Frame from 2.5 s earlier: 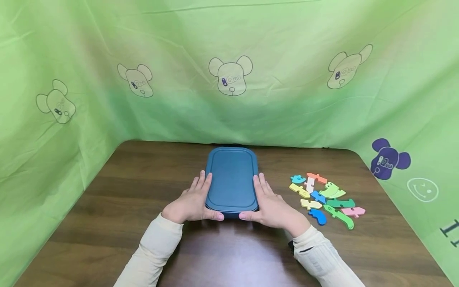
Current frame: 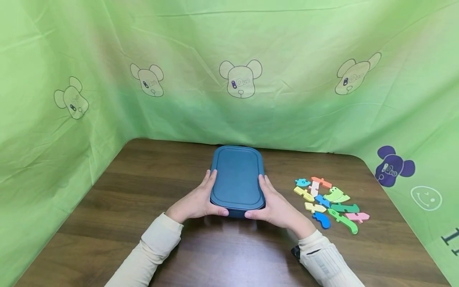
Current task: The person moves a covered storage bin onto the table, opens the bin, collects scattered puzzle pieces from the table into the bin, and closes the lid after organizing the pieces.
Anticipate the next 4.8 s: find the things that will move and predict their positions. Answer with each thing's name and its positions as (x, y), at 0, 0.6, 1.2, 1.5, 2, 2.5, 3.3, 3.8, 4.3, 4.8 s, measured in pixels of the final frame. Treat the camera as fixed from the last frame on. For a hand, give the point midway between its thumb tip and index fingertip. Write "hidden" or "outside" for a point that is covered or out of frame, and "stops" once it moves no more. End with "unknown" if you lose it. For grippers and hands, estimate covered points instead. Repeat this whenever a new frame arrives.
blue plastic lid: (237, 175) (234, 172) (224, 171) (216, 172) (202, 173) (186, 173) (168, 176) (164, 181) (164, 188) (163, 191)
left hand: (235, 189) (231, 186) (219, 185) (211, 186) (196, 188) (179, 190) (159, 195) (156, 198) (159, 203) (158, 210)
right hand: (265, 192) (262, 187) (250, 187) (243, 188) (229, 189) (212, 189) (190, 191) (184, 194) (185, 201) (185, 207)

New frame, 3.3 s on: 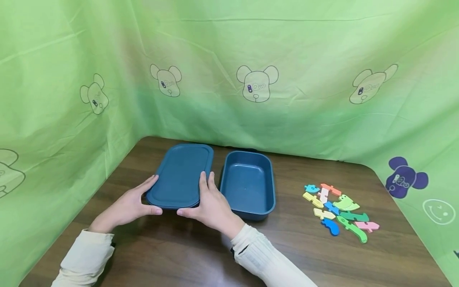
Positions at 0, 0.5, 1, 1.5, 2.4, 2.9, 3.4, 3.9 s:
blue plastic lid: (181, 174) (177, 179) (176, 185) stops
left hand: (172, 192) (169, 195) (171, 200) (170, 206) (194, 188) (227, 185) unknown
right hand: (203, 190) (196, 193) (196, 199) (196, 205) (212, 182) (256, 186) (274, 195) (274, 194)

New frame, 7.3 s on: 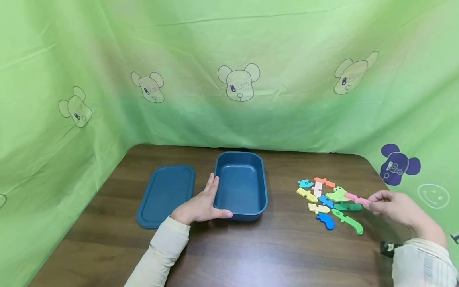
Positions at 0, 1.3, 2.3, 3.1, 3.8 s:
pink knife-shaped piece: hidden (287, 168) (249, 159) (242, 157) (240, 157)

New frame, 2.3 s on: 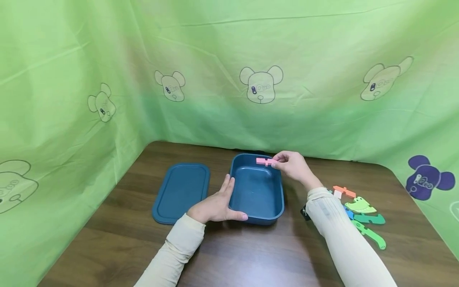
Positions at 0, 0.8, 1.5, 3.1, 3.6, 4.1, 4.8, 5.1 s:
pink knife-shaped piece: (268, 162) (260, 160) (258, 160) (260, 174) stops
right hand: (285, 163) (278, 161) (277, 161) (387, 232) (390, 242) (399, 244) (399, 240) (395, 236)

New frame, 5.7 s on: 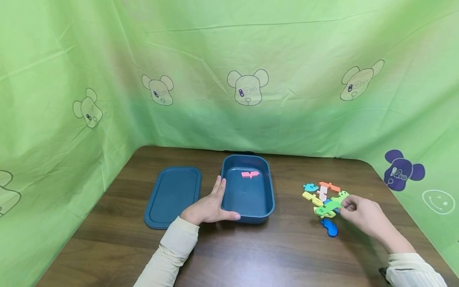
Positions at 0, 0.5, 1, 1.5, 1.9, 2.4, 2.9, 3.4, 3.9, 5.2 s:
bright green curved knife-shaped piece: (330, 206) (307, 198) (295, 189) (279, 183) (266, 180) (252, 176) (241, 168) (236, 167) (233, 165) (234, 177)
right hand: (352, 209) (331, 199) (318, 190) (302, 183) (290, 179) (275, 174) (263, 165) (256, 161) (252, 159) (277, 152)

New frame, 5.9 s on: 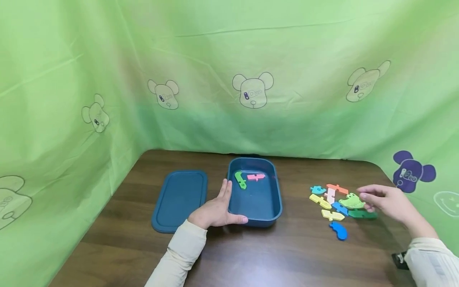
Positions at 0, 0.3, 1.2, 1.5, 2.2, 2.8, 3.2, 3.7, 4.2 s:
dark green knife-shaped piece: (362, 214) (362, 214) (361, 220) (360, 221) (354, 208) (324, 194) (309, 188) (293, 184) (278, 178)
right hand: (367, 195) (387, 209) (383, 219) (380, 223) (374, 215) (346, 199) (328, 194) (312, 189) (297, 182)

